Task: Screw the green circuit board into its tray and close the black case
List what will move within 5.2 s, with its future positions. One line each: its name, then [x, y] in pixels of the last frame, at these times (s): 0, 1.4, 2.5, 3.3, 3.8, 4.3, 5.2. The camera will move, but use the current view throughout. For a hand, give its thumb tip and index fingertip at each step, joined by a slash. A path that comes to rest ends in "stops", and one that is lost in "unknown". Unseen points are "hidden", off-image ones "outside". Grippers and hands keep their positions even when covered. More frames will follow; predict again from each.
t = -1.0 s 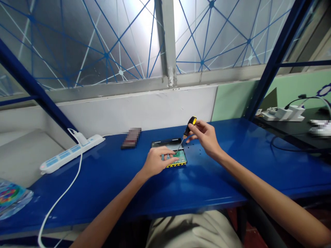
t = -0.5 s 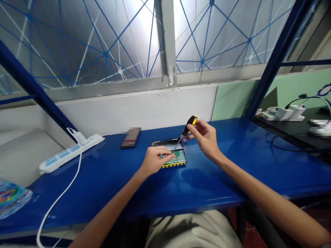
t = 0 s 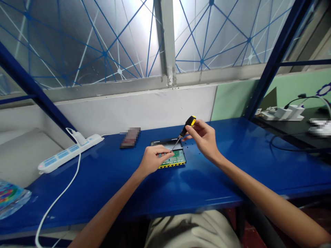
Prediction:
black and yellow screwdriver: [185, 130] [166, 137] [166, 138] [168, 139] [166, 138] [167, 139] [200, 128]
left hand: [174, 154]/[173, 155] [170, 156]/[171, 157] [169, 155]/[171, 156] [171, 155]/[171, 155] [170, 154]/[171, 153] [169, 154]/[172, 156] [174, 164]/[174, 156]
right hand: [186, 128]/[186, 125] [163, 141]/[163, 123] [165, 146]/[160, 126] [166, 145]/[160, 127] [165, 145]/[159, 127] [167, 145]/[161, 128] [197, 126]/[195, 118]

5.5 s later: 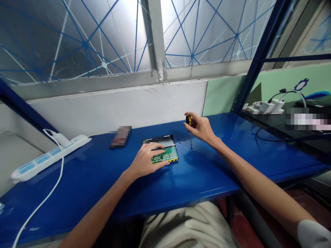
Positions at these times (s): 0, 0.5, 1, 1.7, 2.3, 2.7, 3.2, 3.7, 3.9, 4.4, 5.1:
black and yellow screwdriver: [189, 125] [181, 126] [178, 128] [178, 128] [175, 124] [173, 127] [172, 128] [171, 128] [170, 127] [171, 128] [168, 128]
left hand: [168, 163]/[166, 154] [171, 157]/[169, 151] [168, 155]/[166, 155] [168, 154]/[165, 156] [170, 159]/[169, 149] [171, 164]/[168, 154] [172, 164]/[169, 154] [172, 145]/[171, 143] [172, 141]/[172, 143] [170, 143]/[172, 142] [169, 143]/[171, 142]
right hand: [186, 124]/[184, 117] [178, 122]/[182, 113] [175, 126]/[180, 115] [174, 128]/[179, 115] [171, 124]/[172, 111] [170, 127]/[169, 115] [168, 130]/[167, 118] [167, 129]/[165, 118] [168, 131]/[164, 116] [168, 133]/[165, 115] [168, 135]/[166, 116]

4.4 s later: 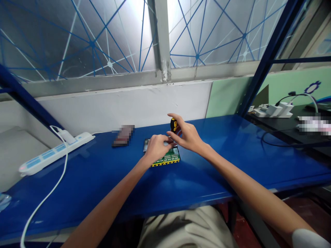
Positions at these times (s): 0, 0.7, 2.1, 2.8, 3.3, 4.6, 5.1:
black and yellow screwdriver: [174, 128] [171, 128] [171, 128] [172, 128] [174, 128] [171, 128] [192, 120]
right hand: [170, 133]/[168, 115] [171, 135]/[169, 116] [171, 133]/[169, 116] [170, 133]/[169, 116] [173, 132]/[168, 116] [171, 133]/[168, 117] [188, 119]/[189, 107]

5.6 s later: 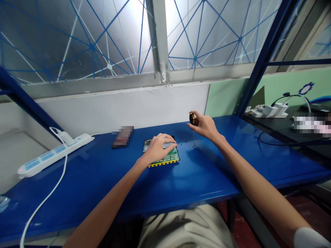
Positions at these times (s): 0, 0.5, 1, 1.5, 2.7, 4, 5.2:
black and yellow screwdriver: [193, 124] [191, 124] [189, 126] [187, 124] [188, 120] [192, 115] [171, 118]
left hand: [176, 145]/[177, 145] [176, 146]/[177, 146] [177, 147]/[178, 148] [179, 152]/[182, 148] [180, 148]/[181, 150] [179, 142]/[180, 146] [169, 141]/[171, 140]
right hand: [189, 124]/[189, 113] [188, 124]/[188, 113] [185, 127]/[185, 115] [182, 122]/[185, 113] [183, 120]/[187, 108] [187, 115]/[195, 101] [165, 120]/[169, 105]

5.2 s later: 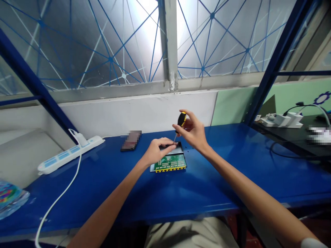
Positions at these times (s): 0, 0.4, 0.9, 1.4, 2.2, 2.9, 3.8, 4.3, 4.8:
black and yellow screwdriver: [180, 124] [157, 135] [156, 137] stops
left hand: [177, 147]/[179, 146] [162, 155]/[163, 155] [163, 155]/[164, 155] [163, 156]/[162, 155] [161, 154]/[161, 154] [160, 152]/[159, 154] stops
right hand: [174, 126]/[178, 111] [152, 140]/[152, 125] [154, 142]/[151, 126] [154, 142]/[152, 127] [154, 141]/[155, 126] [155, 143]/[152, 126] stops

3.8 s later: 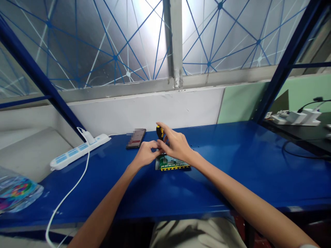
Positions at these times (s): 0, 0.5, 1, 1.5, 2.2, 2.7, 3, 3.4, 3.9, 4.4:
black and yellow screwdriver: [160, 134] [160, 135] [161, 136] [160, 135] [161, 136] [163, 135] [199, 125] [208, 145] [204, 150] [204, 150]
green circuit board: [174, 162] [174, 162] [174, 162] [174, 162] [174, 162] [174, 162] [174, 162] [176, 162] [177, 154] [173, 146]
black case with metal tray: [172, 152] [172, 152] [172, 152] [172, 152] [172, 152] [172, 152] [172, 152] [174, 150] [177, 147] [174, 145]
left hand: [164, 150]/[165, 151] [164, 151]/[165, 149] [164, 149]/[166, 150] [164, 149]/[164, 149] [164, 149]/[166, 152] [165, 151]/[167, 151] [164, 153]/[167, 153] [166, 151]/[168, 154] [166, 145]/[171, 144] [162, 143]/[165, 139]
right hand: [161, 141]/[157, 123] [160, 142]/[157, 123] [161, 142]/[157, 124] [162, 143]/[157, 123] [160, 142]/[157, 124] [161, 141]/[159, 124] [195, 127]/[198, 111] [205, 143]/[206, 130] [190, 146]/[189, 138] [180, 147]/[179, 141]

